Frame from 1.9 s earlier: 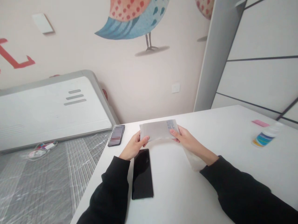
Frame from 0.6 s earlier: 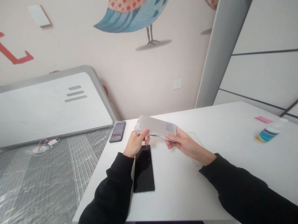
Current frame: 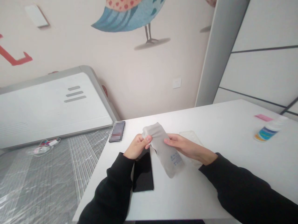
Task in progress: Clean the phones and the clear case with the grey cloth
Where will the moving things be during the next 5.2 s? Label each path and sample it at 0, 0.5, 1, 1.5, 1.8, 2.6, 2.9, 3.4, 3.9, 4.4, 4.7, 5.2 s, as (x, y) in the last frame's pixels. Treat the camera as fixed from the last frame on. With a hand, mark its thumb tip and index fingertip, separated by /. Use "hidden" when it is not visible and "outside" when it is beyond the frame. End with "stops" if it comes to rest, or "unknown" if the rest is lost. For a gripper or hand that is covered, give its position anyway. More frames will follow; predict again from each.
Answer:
grey cloth: (163, 148) (163, 138) (166, 136) (168, 136) (167, 134) (168, 134) (168, 133) (168, 134) (167, 134) (167, 133) (163, 133) (177, 138)
lilac phone: (158, 147) (158, 145) (160, 145) (159, 143) (159, 142) (159, 142) (159, 141) (159, 141) (159, 142) (159, 142) (156, 137) (170, 136)
left hand: (151, 136)/(143, 148) (159, 135)/(156, 138) (161, 141)/(160, 130) (159, 139)/(158, 132) (159, 139)/(158, 133) (159, 138)/(158, 132) (158, 138)/(158, 132) (158, 138)/(158, 132) (159, 138)/(158, 131) (159, 137)/(158, 130) (153, 131)/(158, 124) (178, 163)/(169, 126)
right hand: (164, 138)/(154, 142) (162, 135)/(159, 134) (164, 133)/(164, 127) (167, 128)/(166, 130) (167, 129)/(165, 127) (167, 127)/(168, 125) (168, 126)/(168, 124) (168, 127)/(168, 125) (169, 126)/(165, 125) (168, 128)/(163, 130) (167, 126)/(157, 127) (180, 119)/(161, 125)

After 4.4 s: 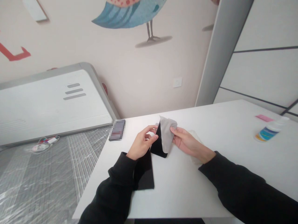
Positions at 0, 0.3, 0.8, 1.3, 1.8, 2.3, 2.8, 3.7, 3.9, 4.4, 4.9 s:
grey cloth: (167, 132) (164, 132) (178, 137) (180, 149) (183, 136) (170, 137) (157, 128) (181, 137) (165, 158) (171, 151) (163, 149)
lilac phone: (159, 141) (157, 135) (171, 135) (176, 139) (170, 138) (163, 135) (176, 146) (170, 144) (160, 134) (159, 139) (159, 139)
left hand: (159, 136)/(159, 129) (153, 130)/(158, 123) (179, 162)/(170, 125) (179, 158)/(175, 127) (171, 149)/(171, 127) (164, 138)/(158, 118) (183, 159)/(176, 128) (177, 153)/(170, 127) (166, 140)/(159, 121) (157, 138)/(150, 119) (152, 129)/(145, 115)
right hand: (168, 127)/(164, 129) (168, 125)/(158, 126) (181, 118)/(162, 123) (173, 130)/(162, 131) (178, 123)/(169, 124) (168, 124)/(154, 127) (177, 121)/(161, 126) (172, 122)/(160, 124) (161, 133)/(153, 132) (155, 145)/(154, 136) (162, 130)/(156, 132)

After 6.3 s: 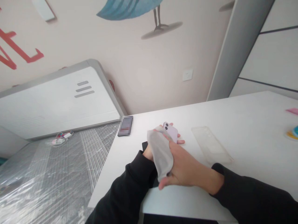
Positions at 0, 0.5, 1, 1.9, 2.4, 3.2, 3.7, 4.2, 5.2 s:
grey cloth: (161, 153) (167, 135) (162, 149) (163, 136) (173, 130) (174, 132) (170, 128) (158, 145) (164, 145)
lilac phone: (170, 134) (166, 157) (165, 152) (162, 143) (173, 151) (171, 159) (171, 156) (157, 130) (150, 132)
left hand: (164, 124)/(174, 124) (169, 129)/(178, 129) (165, 128)/(169, 126) (154, 124)/(167, 118) (163, 125)/(180, 123) (169, 128)/(177, 135) (166, 127)/(173, 129) (148, 123)/(160, 119) (141, 144)/(139, 116)
right hand: (154, 192)/(147, 140) (158, 146)/(157, 128) (157, 160)/(152, 146) (151, 163)/(154, 126) (169, 135)/(165, 120) (169, 130)/(173, 138) (167, 131)/(164, 132) (154, 160)/(145, 141) (158, 135)/(150, 139)

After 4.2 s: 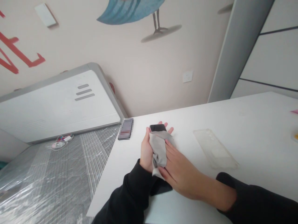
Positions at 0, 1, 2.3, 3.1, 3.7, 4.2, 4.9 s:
grey cloth: (159, 150) (166, 150) (184, 148) (178, 146) (178, 146) (177, 153) (179, 145)
lilac phone: (158, 134) (152, 136) (155, 133) (157, 123) (158, 124) (160, 126) (154, 126)
left hand: (149, 126)/(161, 122) (142, 150)/(139, 120) (138, 135)/(129, 113) (165, 128)/(162, 124) (164, 128)/(162, 123) (165, 133)/(165, 120) (172, 140)/(160, 121)
right hand: (156, 166)/(146, 146) (160, 139)/(152, 143) (176, 148)/(165, 141) (168, 142)/(165, 135) (166, 141)/(163, 130) (166, 147)/(162, 137) (174, 137)/(170, 138)

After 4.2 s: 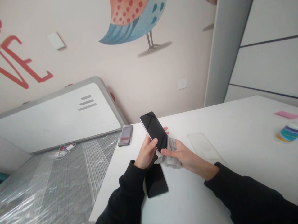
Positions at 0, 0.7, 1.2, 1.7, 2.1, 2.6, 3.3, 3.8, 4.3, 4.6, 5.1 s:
grey cloth: (170, 156) (172, 149) (174, 150) (177, 145) (174, 146) (167, 139) (170, 138) (173, 137) (180, 147) (178, 159) (183, 163)
lilac phone: (155, 132) (149, 132) (156, 139) (170, 157) (157, 145) (168, 148) (171, 140) (160, 134) (169, 143) (179, 152) (170, 148)
left hand: (158, 138)/(159, 127) (164, 144)/(155, 128) (177, 155)/(160, 126) (185, 167)/(174, 136) (173, 151)/(160, 130) (174, 152)/(164, 129) (169, 146)/(162, 125) (159, 142)/(154, 122) (160, 142)/(164, 128) (168, 147)/(173, 136) unknown
right hand: (159, 151)/(157, 142) (167, 141)/(163, 142) (168, 134)/(160, 141) (167, 136)/(166, 144) (167, 134)/(163, 137) (168, 136)/(159, 134) unknown

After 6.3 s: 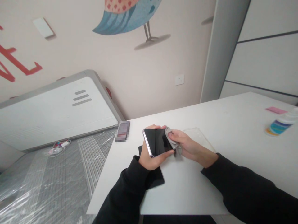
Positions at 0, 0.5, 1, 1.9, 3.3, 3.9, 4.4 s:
grey cloth: (174, 142) (176, 149) (173, 148) (163, 139) (162, 137) stops
lilac phone: (158, 142) (152, 135) (156, 135) (160, 150) (142, 135) (181, 151) (190, 154)
clear phone case: (199, 141) (199, 141) (199, 141) (199, 141) (199, 141) (203, 149) (217, 161)
left hand: (175, 151)/(161, 127) (167, 148)/(158, 124) (158, 142)/(152, 120) (157, 134)/(175, 133) (138, 126)/(148, 130) (189, 161)/(183, 137) (200, 162)/(182, 132)
right hand: (165, 133)/(159, 134) (166, 137)/(160, 137) (163, 135)/(160, 137) (157, 141)/(154, 123) (190, 126)/(186, 123) (193, 135)/(191, 135) (187, 138)/(179, 136)

